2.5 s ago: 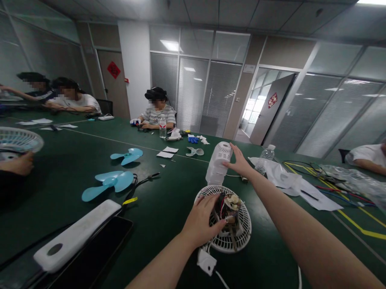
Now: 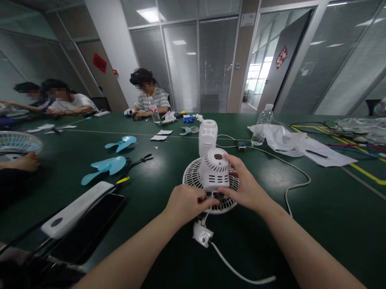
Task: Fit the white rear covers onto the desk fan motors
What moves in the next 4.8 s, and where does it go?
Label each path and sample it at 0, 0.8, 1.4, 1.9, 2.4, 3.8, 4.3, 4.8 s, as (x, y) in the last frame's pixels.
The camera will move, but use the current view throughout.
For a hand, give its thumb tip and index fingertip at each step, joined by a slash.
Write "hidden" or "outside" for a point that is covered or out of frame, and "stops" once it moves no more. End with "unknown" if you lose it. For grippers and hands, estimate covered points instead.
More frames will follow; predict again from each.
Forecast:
left hand: (215, 199)/(200, 204) (208, 193)/(199, 157) (206, 192)/(200, 162) (210, 194)/(204, 161) (211, 197)/(204, 156) (213, 198)/(207, 160) (214, 196)/(207, 160) (214, 196)/(201, 156)

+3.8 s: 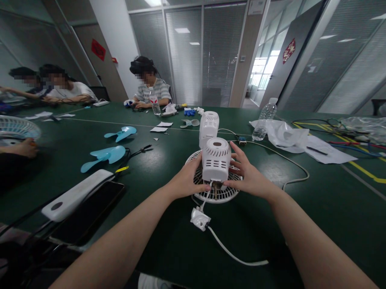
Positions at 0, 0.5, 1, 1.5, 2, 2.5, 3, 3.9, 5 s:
left hand: (212, 188)/(207, 151) (213, 187)/(207, 151) (213, 186)/(201, 147) (212, 188)/(201, 147) (218, 190)/(202, 148) (215, 189)/(205, 149) (214, 188)/(206, 151) (215, 189)/(208, 153) (214, 189)/(198, 147)

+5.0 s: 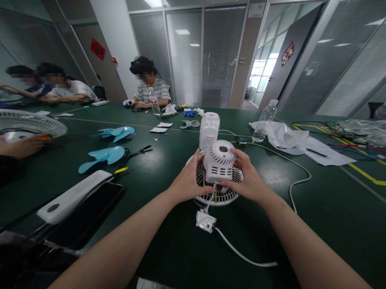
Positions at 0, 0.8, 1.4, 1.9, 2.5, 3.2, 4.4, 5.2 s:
left hand: (215, 191)/(199, 148) (215, 191)/(201, 149) (214, 191)/(206, 151) (215, 192)/(206, 151) (215, 193)/(207, 153) (206, 175)/(207, 156) (213, 180)/(197, 146) (210, 181)/(208, 154)
right hand: (222, 184)/(229, 149) (221, 185)/(227, 150) (220, 185)/(230, 147) (222, 184)/(230, 145) (227, 183)/(232, 143) (228, 178)/(232, 145) (245, 186)/(245, 191) (232, 176)/(232, 147)

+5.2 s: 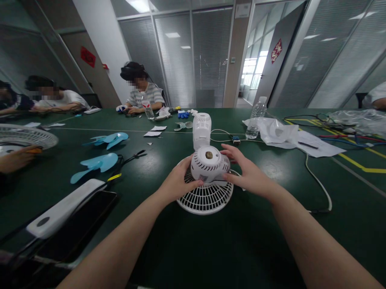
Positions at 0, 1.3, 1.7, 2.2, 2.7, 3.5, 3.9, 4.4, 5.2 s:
white vented rear motor cover: (209, 165) (211, 164) (212, 165) (211, 165) (215, 152) (210, 163) stops
left hand: (203, 181)/(199, 155) (204, 183)/(197, 151) (206, 184)/(199, 154) (204, 185)/(197, 153) (204, 184)/(190, 148) (202, 179)/(198, 155) stops
right hand: (223, 175)/(221, 146) (222, 175)/(219, 155) (222, 177)/(219, 155) (222, 177)/(219, 152) (223, 167)/(222, 150) (220, 175)/(218, 151) (220, 176)/(218, 153) (223, 177)/(221, 157) (224, 180)/(220, 155)

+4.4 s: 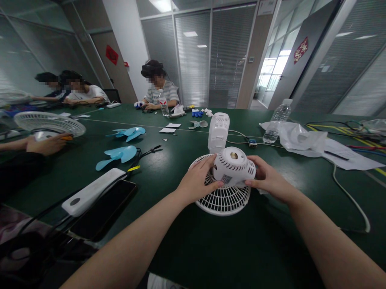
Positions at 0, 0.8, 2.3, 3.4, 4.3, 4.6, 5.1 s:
white vented rear motor cover: (233, 167) (232, 166) (229, 166) (229, 169) (219, 171) stops
left hand: (223, 182)/(218, 155) (222, 181)/(218, 157) (220, 180)/(215, 158) (215, 180)/(214, 157) (211, 200)/(213, 159) stops
right hand: (245, 181)/(242, 159) (245, 184)/(241, 158) (240, 182)/(238, 157) (249, 186)/(240, 158) (233, 195)/(228, 160) (231, 194)/(227, 163) (229, 196)/(227, 160)

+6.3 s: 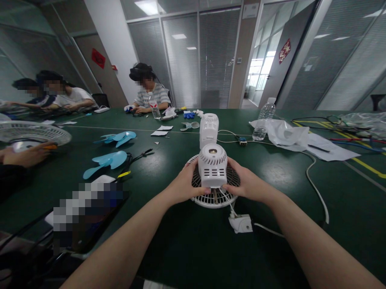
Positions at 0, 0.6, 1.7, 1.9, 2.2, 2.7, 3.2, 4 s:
left hand: (210, 191)/(204, 158) (207, 182)/(204, 160) (205, 182)/(204, 161) (205, 182)/(204, 161) (205, 180)/(205, 159) (205, 178)/(204, 160) (205, 180)/(204, 161) (208, 183)/(206, 160)

